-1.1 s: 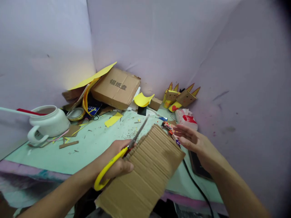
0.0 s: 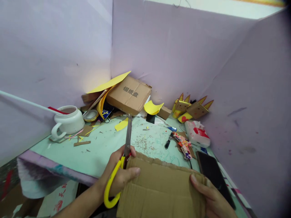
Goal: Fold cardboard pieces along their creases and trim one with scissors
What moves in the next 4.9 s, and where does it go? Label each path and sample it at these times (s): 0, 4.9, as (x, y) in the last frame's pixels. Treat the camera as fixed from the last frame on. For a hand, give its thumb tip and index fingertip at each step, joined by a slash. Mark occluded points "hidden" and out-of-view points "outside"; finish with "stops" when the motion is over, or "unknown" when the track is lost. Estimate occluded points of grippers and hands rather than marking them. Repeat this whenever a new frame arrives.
scissors with red and yellow handles: (123, 160) (139, 142)
creased brown cardboard sheet: (163, 193) (176, 145)
left hand: (142, 171)/(134, 157) (140, 144)/(148, 133)
right hand: (189, 175)/(180, 171) (175, 134)/(174, 135)

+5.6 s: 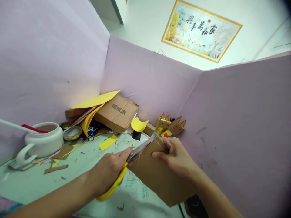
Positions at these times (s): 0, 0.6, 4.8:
scissors with red and yellow handles: (126, 162) (121, 156) hidden
creased brown cardboard sheet: (161, 172) (156, 192) (159, 158)
left hand: (126, 163)/(134, 157) (132, 166)/(127, 153) unknown
right hand: (153, 154)/(153, 151) (144, 177)/(147, 171) (162, 161)/(163, 152)

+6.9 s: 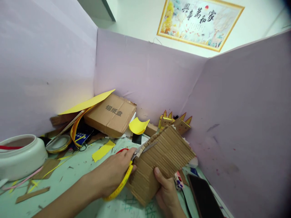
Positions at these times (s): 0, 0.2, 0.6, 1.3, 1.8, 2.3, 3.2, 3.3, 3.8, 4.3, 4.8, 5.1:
scissors with red and yellow handles: (131, 163) (132, 163) (132, 164) (136, 162) (138, 159) (141, 153) (87, 162) (85, 164) (90, 158) (91, 159) (85, 161) (85, 161)
creased brown cardboard sheet: (159, 163) (159, 164) (160, 165) (159, 167) (158, 168) (155, 168) (156, 165) (157, 165) (167, 161) (154, 169) (143, 179) (143, 180)
left hand: (134, 167)/(139, 154) (134, 166)/(138, 155) (135, 165)/(137, 155) (140, 164)/(140, 159) (140, 158)/(140, 155) (145, 154)/(145, 153) (89, 162)/(93, 157) (86, 166)/(88, 161) (89, 161)/(94, 154) (110, 151)/(110, 143) (146, 124)/(138, 133) (138, 155)/(148, 168)
right hand: (157, 168)/(158, 154) (157, 168)/(159, 154) (156, 169)/(157, 154) (156, 170)/(155, 155) (154, 173)/(157, 155) (151, 175)/(155, 155) (161, 164)/(159, 156) (162, 164)/(160, 155) (167, 163)/(169, 154) (160, 170)/(158, 155) (154, 188)/(142, 164) (154, 169)/(141, 164)

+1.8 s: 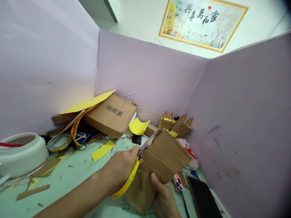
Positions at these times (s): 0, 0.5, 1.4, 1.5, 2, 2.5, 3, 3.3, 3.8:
scissors with red and yellow handles: (137, 159) (140, 154) (87, 161) (85, 163) (90, 157) (91, 158) (84, 160) stops
creased brown cardboard sheet: (157, 170) (154, 170) (155, 167) (157, 166) (167, 163) (153, 170) (141, 180) (142, 181) (136, 192)
left hand: (139, 159)/(140, 156) (145, 155)/(144, 154) (89, 162)/(93, 156) (86, 165)/(88, 160) (88, 160)/(94, 153) (110, 151)/(109, 143) (146, 124)/(137, 133) (137, 156)/(146, 169) (134, 171)/(145, 181)
right hand: (153, 174)/(156, 156) (150, 176)/(155, 156) (160, 166)/(158, 157) (161, 165)/(160, 157) (166, 164)/(169, 156) (159, 171)/(157, 156) (152, 189)/(141, 165) (153, 170)/(140, 165) unknown

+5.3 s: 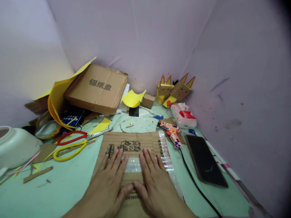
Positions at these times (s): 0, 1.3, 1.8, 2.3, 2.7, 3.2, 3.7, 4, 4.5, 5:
creased brown cardboard sheet: (134, 168) (140, 175) (142, 165) (133, 181) (133, 176) (133, 167) (132, 166) (132, 162) (131, 154) (131, 154)
left hand: (130, 186)/(129, 158) outside/(110, 187) (59, 130)/(70, 110) outside/(124, 182) outside/(129, 206) (118, 177)/(110, 187) (120, 200)/(132, 183) (113, 197)/(130, 176) (122, 166)/(127, 165) (120, 157)/(123, 154)
right hand: (135, 182)/(139, 155) (187, 207)/(172, 189) (200, 125)/(192, 115) (160, 217)/(150, 186) outside/(133, 203) (151, 180)/(156, 188) (146, 173)/(146, 173) (146, 198)/(142, 173) (146, 168)/(142, 163) (146, 164)/(140, 154)

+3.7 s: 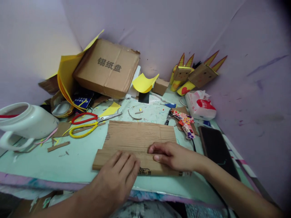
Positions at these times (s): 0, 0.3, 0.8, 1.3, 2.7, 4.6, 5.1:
creased brown cardboard sheet: (141, 150) (140, 145) (140, 139) (140, 139) (134, 137) hidden (141, 141)
left hand: (129, 177)/(140, 164) (123, 173)/(138, 157) (131, 149)/(136, 148) (129, 140)/(132, 137) (114, 132)/(112, 130) unknown
right hand: (154, 157)/(154, 157) (153, 178)/(150, 156) (154, 153)/(151, 147) (155, 149)/(149, 139) (154, 152)/(150, 138) unknown

